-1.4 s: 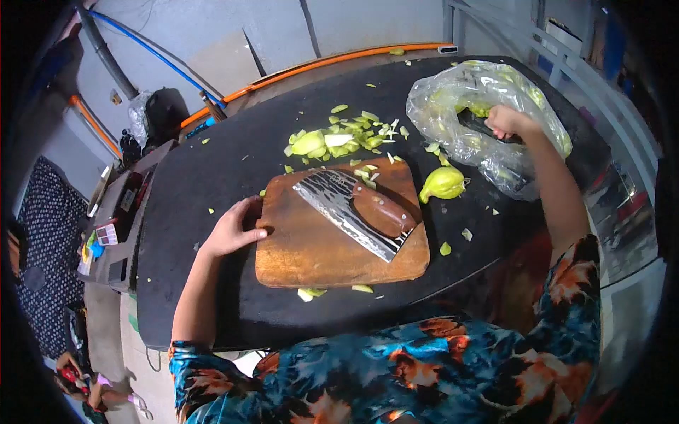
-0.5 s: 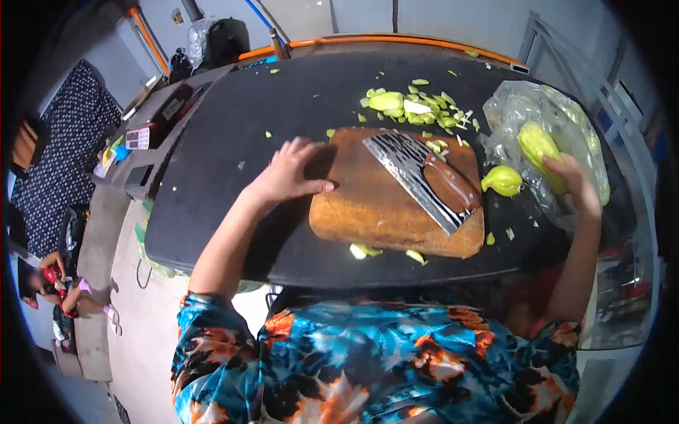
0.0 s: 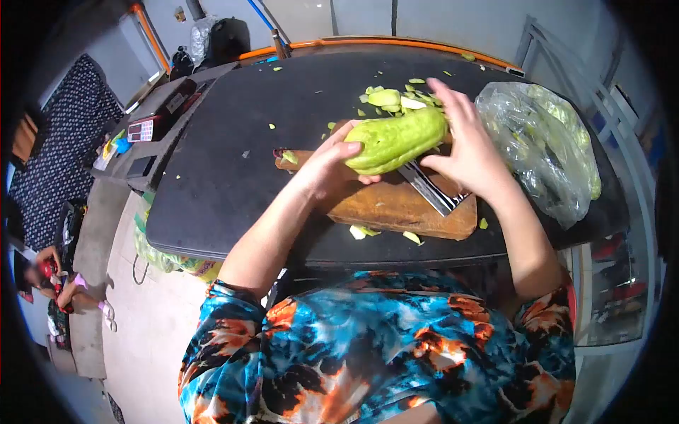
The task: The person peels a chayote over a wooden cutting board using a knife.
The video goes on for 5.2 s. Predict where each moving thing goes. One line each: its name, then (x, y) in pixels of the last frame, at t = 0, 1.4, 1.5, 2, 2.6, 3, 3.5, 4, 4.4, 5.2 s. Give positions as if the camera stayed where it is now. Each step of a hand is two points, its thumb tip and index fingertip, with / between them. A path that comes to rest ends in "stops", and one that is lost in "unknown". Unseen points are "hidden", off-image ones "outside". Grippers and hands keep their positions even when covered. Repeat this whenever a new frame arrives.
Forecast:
large green chayote: (394, 141) (382, 130) (382, 129) (382, 132) (369, 152) (394, 159) (388, 156) (367, 149) (405, 132) (429, 130)
cleaver with striped blade and wooden handle: (433, 184) (399, 167) (394, 168) (394, 167) (453, 126) (441, 121) (366, 88) (326, 71) (362, 93) (347, 81)
left hand: (358, 145)/(376, 125) (389, 170)/(372, 125) (390, 171)/(371, 123) (385, 174)/(370, 127) (353, 160)/(372, 139) (404, 184)/(373, 146) (398, 121)/(393, 104) (338, 98)/(325, 109) (364, 133)/(345, 133) (360, 113)/(341, 118)
right hand: (424, 148)/(428, 87) (409, 213)/(426, 186) (407, 212)/(422, 183) (410, 205)/(431, 188) (467, 147)/(477, 155) (455, 149)/(461, 164) (384, 104)/(377, 93) (366, 151)/(370, 117) (386, 137)/(395, 113) (420, 147)/(439, 108)

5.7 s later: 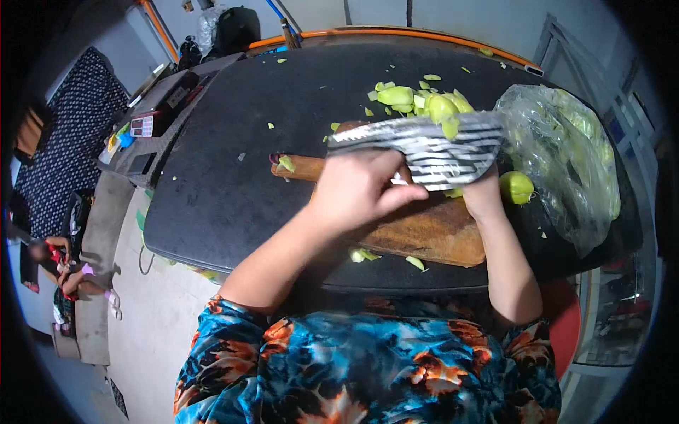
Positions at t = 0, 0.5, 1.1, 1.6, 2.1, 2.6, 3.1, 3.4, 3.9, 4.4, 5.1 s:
large green chayote: (448, 110) (461, 148) (447, 108) (454, 145) (445, 143) (439, 111) (440, 143) (451, 113) (445, 150) (467, 126) (384, 148)
cleaver with striped blade and wooden handle: (422, 152) (415, 131) (429, 152) (399, 124) (336, 87) (417, 148) (347, 88) (420, 151) (321, 81) (383, 137) (400, 135)
left hand: (423, 198)/(390, 180) (412, 169)/(383, 161) (426, 198)/(394, 182) (393, 162)/(365, 160) (347, 118)/(331, 126) (418, 190)/(388, 179) (349, 118)/(337, 122) (416, 191)/(389, 178) (330, 107)/(321, 117) (389, 161)/(370, 153) (352, 123)/(393, 130)
right hand: (439, 160)/(455, 129) (434, 155)/(454, 114) (475, 143)/(457, 134) (465, 139)/(440, 139) (466, 138)/(438, 138) (461, 147)/(442, 141) (449, 158)/(425, 140) (464, 145)/(449, 132) (449, 163)/(425, 144) (453, 156)/(478, 105) (424, 144)/(390, 114)

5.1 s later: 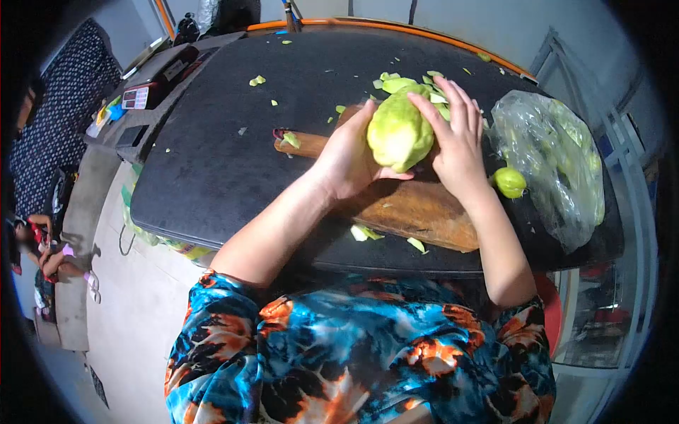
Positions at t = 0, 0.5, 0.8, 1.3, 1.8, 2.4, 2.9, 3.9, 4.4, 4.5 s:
large green chayote: (401, 129) (387, 119) (374, 112) (324, 81) (336, 75) (374, 76) (380, 79) (402, 94) (404, 133) (390, 138)
cleaver with striped blade and wooden handle: (412, 120) (424, 120) (431, 120) (456, 121) (476, 122) (437, 71) (404, 135) (409, 145) (464, 80) (444, 82)
left hand: (375, 102)/(409, 114) (376, 99)/(400, 102) (338, 75)/(386, 88) (291, 67)/(321, 69) (292, 77)/(331, 80) (379, 122)/(361, 65) (390, 138)/(397, 116) (414, 148)/(397, 86) (393, 165)/(396, 99) (379, 164)/(385, 100)
right hand: (435, 131)/(411, 98) (413, 112)/(394, 88) (445, 92)/(438, 65) (362, 109)/(383, 119) (507, 130)/(498, 120) (448, 130)/(455, 127) (416, 188)/(451, 171) (417, 199)/(447, 181) (472, 104)/(480, 120) (457, 112)/(462, 126)

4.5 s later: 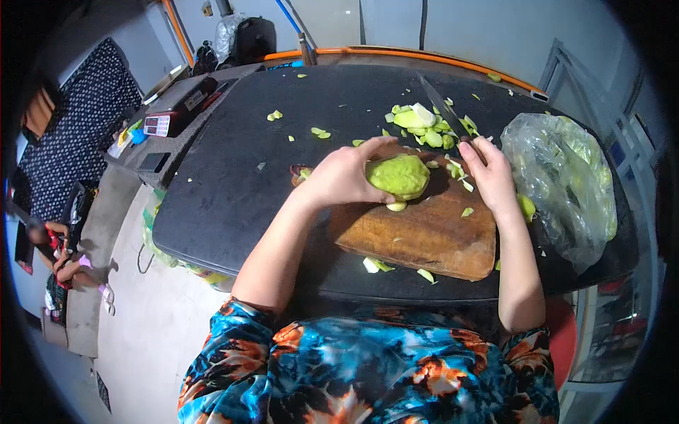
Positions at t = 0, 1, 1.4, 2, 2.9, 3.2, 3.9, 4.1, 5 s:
large green chayote: (398, 176) (419, 167) (379, 141) (413, 146) (407, 170) (445, 152) (446, 144) (461, 142) (455, 134)
cleaver with striped blade and wooden handle: (448, 117) (466, 114) (440, 115) (420, 209) (400, 114) (352, 112) (354, 103) (408, 111) (447, 175)
left hand: (388, 201)/(393, 139) (413, 200)/(411, 146) (351, 121)/(391, 127) (382, 140)/(390, 143) (389, 143)/(423, 139) (357, 120)/(368, 117) (386, 125)/(374, 143) (399, 170)/(391, 158) (443, 214)/(423, 195)
right hand: (461, 146)/(467, 158) (468, 140)/(459, 147) (449, 148)/(452, 140) (443, 123)/(401, 132) (380, 202)/(422, 145) (424, 176)/(450, 133) (466, 132)/(445, 130) (477, 128)/(457, 128) (474, 127)/(448, 127)

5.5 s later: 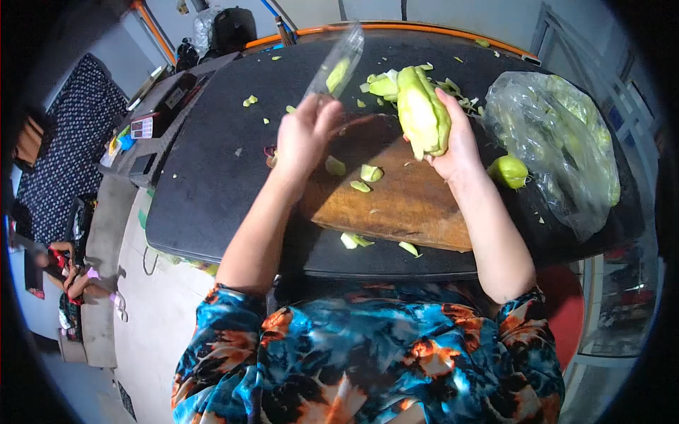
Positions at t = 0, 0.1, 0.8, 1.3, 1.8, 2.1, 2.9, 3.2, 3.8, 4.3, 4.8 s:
large green chayote: (422, 111) (428, 109) (406, 118) (419, 112) (425, 89) (433, 102) (428, 92) (421, 91) (421, 91) (416, 111) (415, 89)
cleaver with striped blade and wooden handle: (331, 76) (371, 84) (327, 79) (395, 110) (404, 118) (426, 153) (419, 136) (413, 132) (411, 132) (347, 77) (402, 130)
left hand: (341, 106)/(332, 108) (368, 124)/(356, 123) (332, 102)/(321, 107) (388, 149)/(374, 139) (399, 160)/(382, 149) (423, 195)/(403, 173) (415, 180)/(391, 163) (415, 174)/(392, 155) (407, 174)/(388, 160) (345, 108)/(339, 111) (401, 171)/(382, 156)
right hand: (441, 86)/(418, 96) (446, 88)/(425, 97) (426, 94)/(405, 99) (445, 93)/(420, 92) (453, 86)/(423, 86) (455, 88)/(417, 87) (451, 86)/(421, 86) (445, 90)/(417, 90) (449, 90)/(423, 89) (438, 92)/(404, 98) (446, 93)/(423, 93)

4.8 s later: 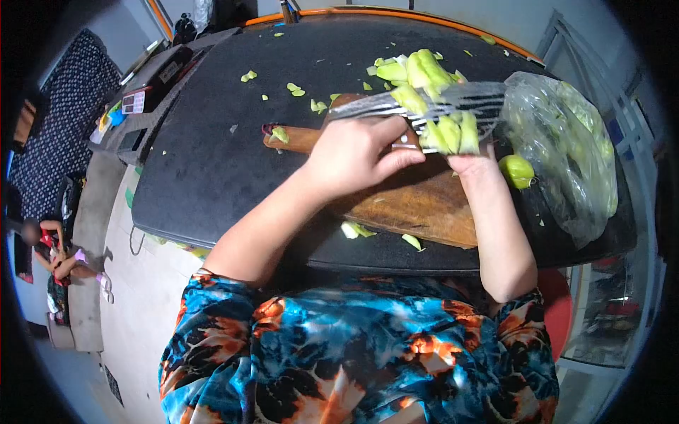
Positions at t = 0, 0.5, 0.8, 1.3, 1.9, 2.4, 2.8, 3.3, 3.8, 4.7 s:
large green chayote: (433, 76) (437, 104) (428, 76) (430, 71) (432, 94) (449, 83) (440, 80) (435, 91) (429, 73) (441, 82)
cleaver with striped blade and wooden handle: (420, 117) (386, 68) (418, 114) (419, 112) (324, 54) (435, 131) (435, 130) (351, 45) (414, 113) (426, 129)
left hand: (415, 160)/(396, 142) (376, 105)/(362, 105) (415, 160)/(385, 144) (414, 163)/(388, 142) (324, 72)/(318, 79) (428, 176)/(408, 156) (426, 177)/(409, 159) (349, 82)/(339, 89) (414, 153)/(394, 135) (417, 172)/(400, 155)
right hand: (466, 84)/(440, 81) (460, 82)/(429, 86) (467, 91)/(439, 86) (463, 90)/(442, 82) (463, 80)/(418, 81) (480, 74)/(440, 72) (475, 72)/(436, 68) (466, 74)/(419, 83) (468, 84)/(435, 82) (472, 82)/(444, 76)

